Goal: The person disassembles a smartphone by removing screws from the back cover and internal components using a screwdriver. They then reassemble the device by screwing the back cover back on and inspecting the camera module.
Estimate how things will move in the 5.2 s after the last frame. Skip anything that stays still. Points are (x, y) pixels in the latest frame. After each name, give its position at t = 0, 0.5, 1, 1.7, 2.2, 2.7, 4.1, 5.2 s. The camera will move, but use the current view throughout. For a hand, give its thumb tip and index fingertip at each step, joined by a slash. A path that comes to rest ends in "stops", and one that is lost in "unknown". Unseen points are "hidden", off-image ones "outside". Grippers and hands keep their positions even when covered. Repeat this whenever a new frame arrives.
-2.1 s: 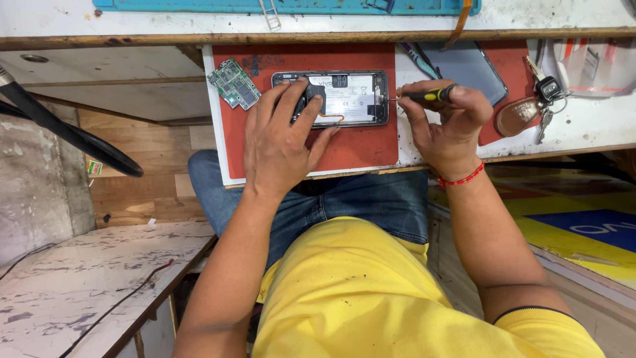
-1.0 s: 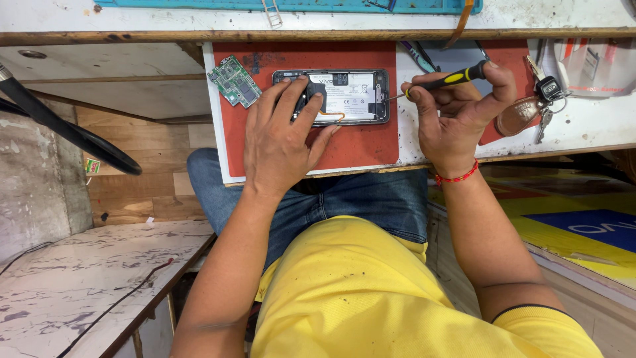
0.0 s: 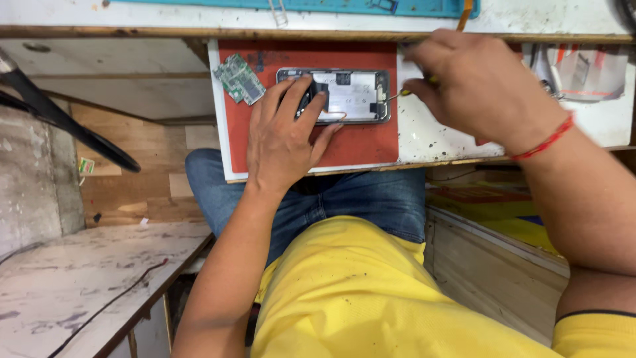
yellow and black screwdriver: (421, 85) (433, 87) (433, 83) outside hidden hidden (485, 120) (479, 116)
right hand: (405, 91)/(407, 69) (421, 94)/(430, 63) (416, 87)/(429, 54) outside outside outside/(418, 4) (400, 118)/(390, 114) (475, 107)/(510, 102)

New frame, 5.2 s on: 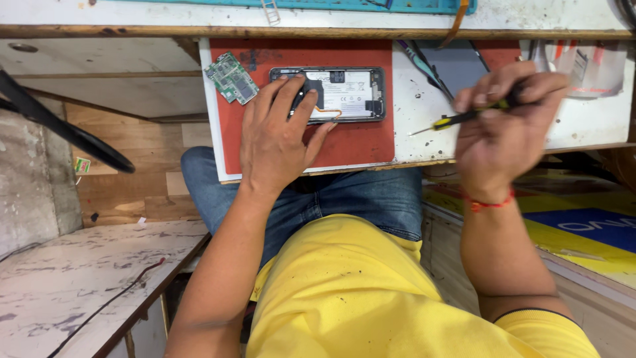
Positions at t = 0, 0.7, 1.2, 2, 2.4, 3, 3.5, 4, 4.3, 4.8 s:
yellow and black screwdriver: (477, 113) (470, 107) (454, 113) (453, 109) (454, 108) (455, 93) (407, 122) (388, 130) (414, 115) (395, 131)
left hand: (330, 126)/(313, 95) (332, 123)/(314, 94) (332, 123)/(314, 93) (335, 123)/(315, 93) (335, 123)/(316, 92) (333, 122)/(315, 92) (336, 125)/(309, 76) stops
right hand: (473, 105)/(508, 99) (446, 108)/(505, 103) (436, 108)/(488, 112) (434, 105)/(485, 111) (435, 103)/(487, 109) (431, 98)/(442, 91) (392, 118)/(396, 109) (385, 124)/(389, 117) (398, 116)/(402, 109) (388, 126)/(392, 118)

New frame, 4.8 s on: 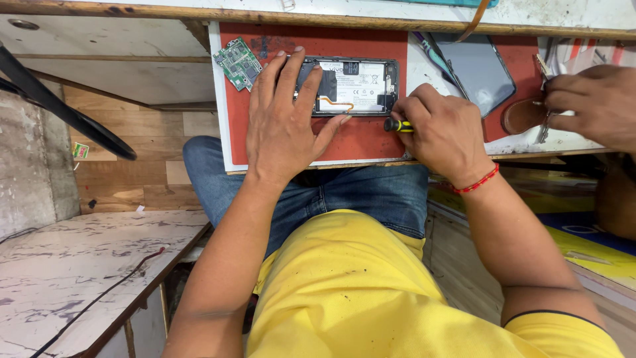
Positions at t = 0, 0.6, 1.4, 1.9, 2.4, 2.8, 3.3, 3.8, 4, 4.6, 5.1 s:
yellow and black screwdriver: (403, 126) (418, 130) (420, 123) (414, 113) (426, 110) (417, 124) (403, 129) (400, 140) (420, 127) (419, 123) (482, 105)
left hand: (345, 118)/(316, 70) (344, 119)/(316, 72) (344, 120)/(315, 73) (343, 119)/(316, 73) (344, 118)/(316, 72) (345, 118)/(316, 72) (345, 119)/(316, 71) (343, 118)/(314, 71) (341, 118)/(314, 71) (378, 122)/(386, 104) (378, 123)/(387, 112)
right hand: (397, 121)/(401, 113) (412, 129)/(393, 109) (398, 115)/(399, 104) (393, 104)/(398, 97) (411, 109)/(414, 107) (403, 115)/(409, 111) (402, 122)/(399, 112) (408, 132)/(393, 112) (405, 122)/(392, 109) (402, 118)/(400, 105) (465, 95)/(476, 82)

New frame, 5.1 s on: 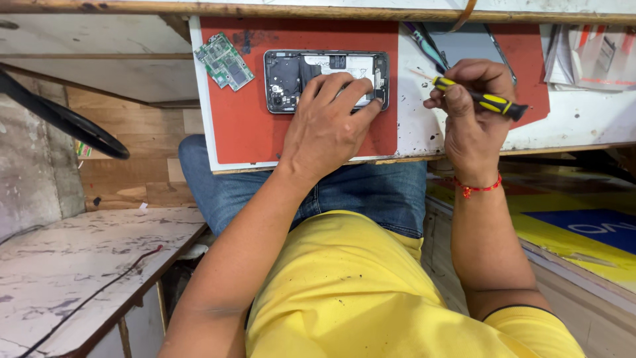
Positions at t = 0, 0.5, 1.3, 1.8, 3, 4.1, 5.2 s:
yellow and black screwdriver: (475, 96) (454, 91) (450, 106) (451, 104) (425, 101) (421, 100) (420, 88)
right hand: (457, 85)/(469, 72) (432, 90)/(500, 76) (426, 102)/(486, 104) (427, 98)/(489, 102) (391, 108)/(448, 111) (407, 99)/(418, 75) (404, 94)/(419, 72)

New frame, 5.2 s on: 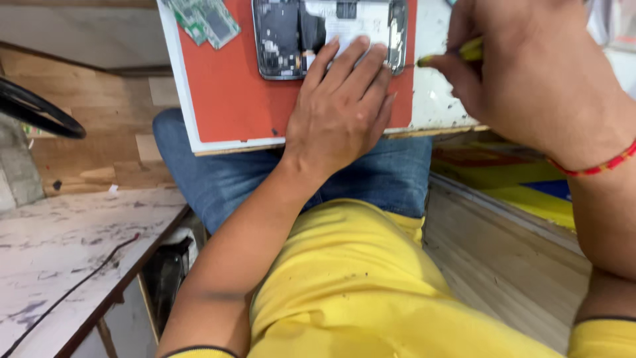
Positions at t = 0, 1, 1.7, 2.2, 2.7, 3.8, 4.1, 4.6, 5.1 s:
yellow and black screwdriver: (461, 53) (456, 66) outside hidden hidden hidden hidden hidden (352, 75)
left hand: (386, 97)/(382, 68) (387, 103)/(383, 72) (351, 79)/(336, 54) (285, 69)/(265, 37) (237, 60)/(222, 45) (270, 110)/(255, 79) stops
right hand: (439, 61)/(463, 31) (434, 65)/(459, 36) outside outside unknown

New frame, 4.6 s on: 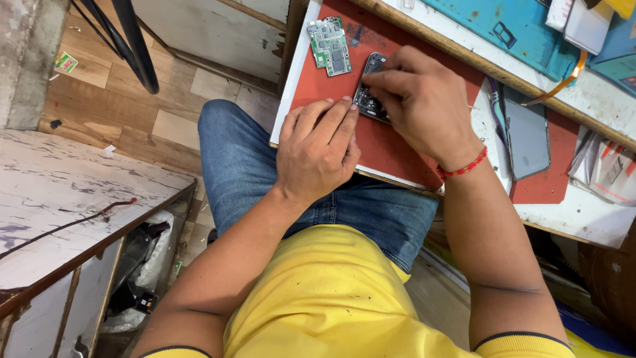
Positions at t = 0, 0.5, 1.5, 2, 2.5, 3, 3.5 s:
yellow and black screwdriver: hidden (435, 138) (425, 83) (421, 82) (407, 47) (394, 68) (404, 72)
right hand: (377, 92)/(370, 80) (422, 136)/(463, 131) (403, 83)/(458, 80) (400, 82)/(453, 80) (376, 66)/(434, 33) (378, 84)/(392, 55) (394, 80)/(402, 50)

